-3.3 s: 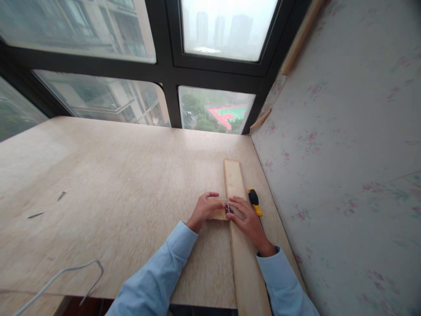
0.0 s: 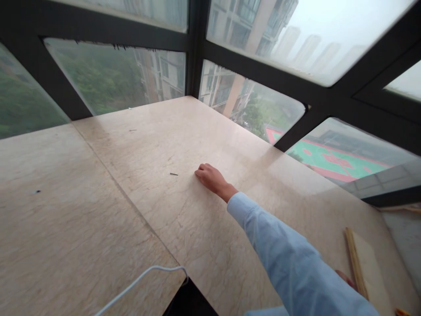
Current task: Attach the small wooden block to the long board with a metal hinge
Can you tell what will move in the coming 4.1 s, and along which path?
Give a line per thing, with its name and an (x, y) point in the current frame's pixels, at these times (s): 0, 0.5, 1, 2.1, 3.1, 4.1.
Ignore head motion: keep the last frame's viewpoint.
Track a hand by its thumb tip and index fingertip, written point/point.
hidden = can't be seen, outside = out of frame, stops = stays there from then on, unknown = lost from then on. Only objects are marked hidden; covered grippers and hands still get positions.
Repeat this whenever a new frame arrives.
yellow and black screwdriver: (403, 312) (403, 312) (403, 312) (403, 312) (403, 312) outside
small metal screw: hidden (241, 201) (395, 308) (395, 315) (382, 310) (377, 308)
right hand: (199, 175)/(196, 178) (241, 205)/(233, 196) (401, 313)/(375, 284) outside/(400, 298) outside/(386, 295) outside

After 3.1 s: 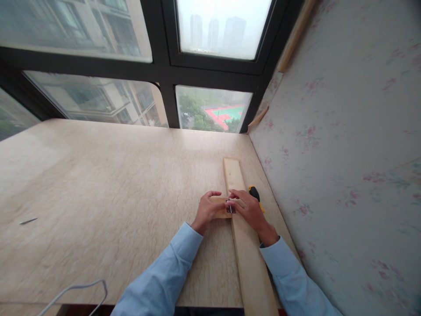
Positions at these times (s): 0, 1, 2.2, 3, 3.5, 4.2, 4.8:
yellow and black screwdriver: (255, 196) (266, 195) (264, 178) (254, 183) stops
right hand: (230, 200)/(228, 191) (269, 186)/(260, 185) (262, 184)/(267, 172) (254, 189)/(253, 180) (254, 190)/(256, 181) (256, 192)/(260, 179) (253, 190)/(255, 172)

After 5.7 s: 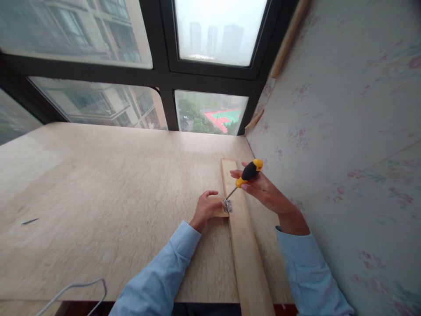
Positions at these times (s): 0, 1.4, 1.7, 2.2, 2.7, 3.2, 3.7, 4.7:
right hand: (242, 184)/(239, 164) (240, 182)/(241, 159) (235, 181)/(243, 157) (237, 180)/(243, 157) (242, 183)/(241, 163) (236, 182)/(238, 166) (232, 181)/(238, 166) (240, 179)/(243, 158)

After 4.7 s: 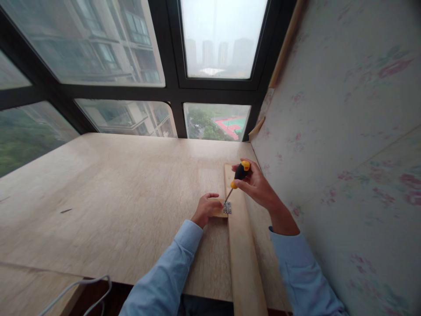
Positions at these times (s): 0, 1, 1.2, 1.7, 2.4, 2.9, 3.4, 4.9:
yellow and black screwdriver: (237, 178) (235, 182) (235, 184) (233, 182) (230, 184) (235, 182) (235, 183) (231, 177)
right hand: (234, 180)/(239, 161) (226, 187)/(234, 161) (231, 188)/(233, 166) (230, 191)/(227, 177) (225, 192)/(228, 182) (229, 188)/(231, 176) (228, 189)/(228, 174) (227, 187)/(231, 177)

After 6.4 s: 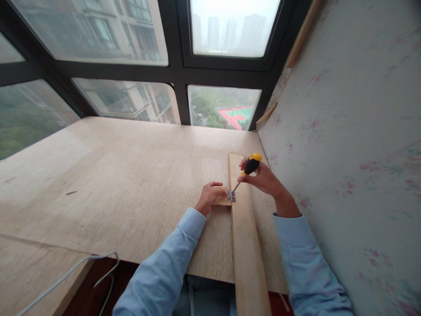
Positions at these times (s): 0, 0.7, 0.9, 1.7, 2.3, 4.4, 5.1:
yellow and black screwdriver: (247, 170) (251, 172) (253, 171) (261, 189) (259, 188) (256, 186) (256, 186)
small metal screw: (71, 192) (71, 192) (71, 192) (71, 192) (71, 192) hidden (139, 184)
right hand: (236, 179)/(242, 168) (244, 182)/(250, 171) (246, 180)/(252, 171) (252, 188)/(258, 187) (251, 187)/(258, 185) (78, 201)/(81, 203) (157, 186)/(159, 185)

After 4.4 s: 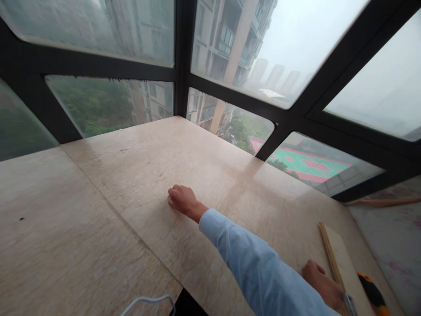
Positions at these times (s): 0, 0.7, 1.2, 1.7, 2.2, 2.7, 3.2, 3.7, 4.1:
small metal screw: hidden (283, 240) (408, 312) (414, 315) (401, 312) (403, 313) (395, 312) stops
right hand: (171, 198)/(171, 200) (273, 238)/(270, 235) (386, 303)/(363, 277) (392, 305)/(368, 279) (378, 304)/(361, 290) (377, 308)/(362, 295) (371, 312)/(356, 300) outside/(358, 298) (367, 315)/(356, 303)

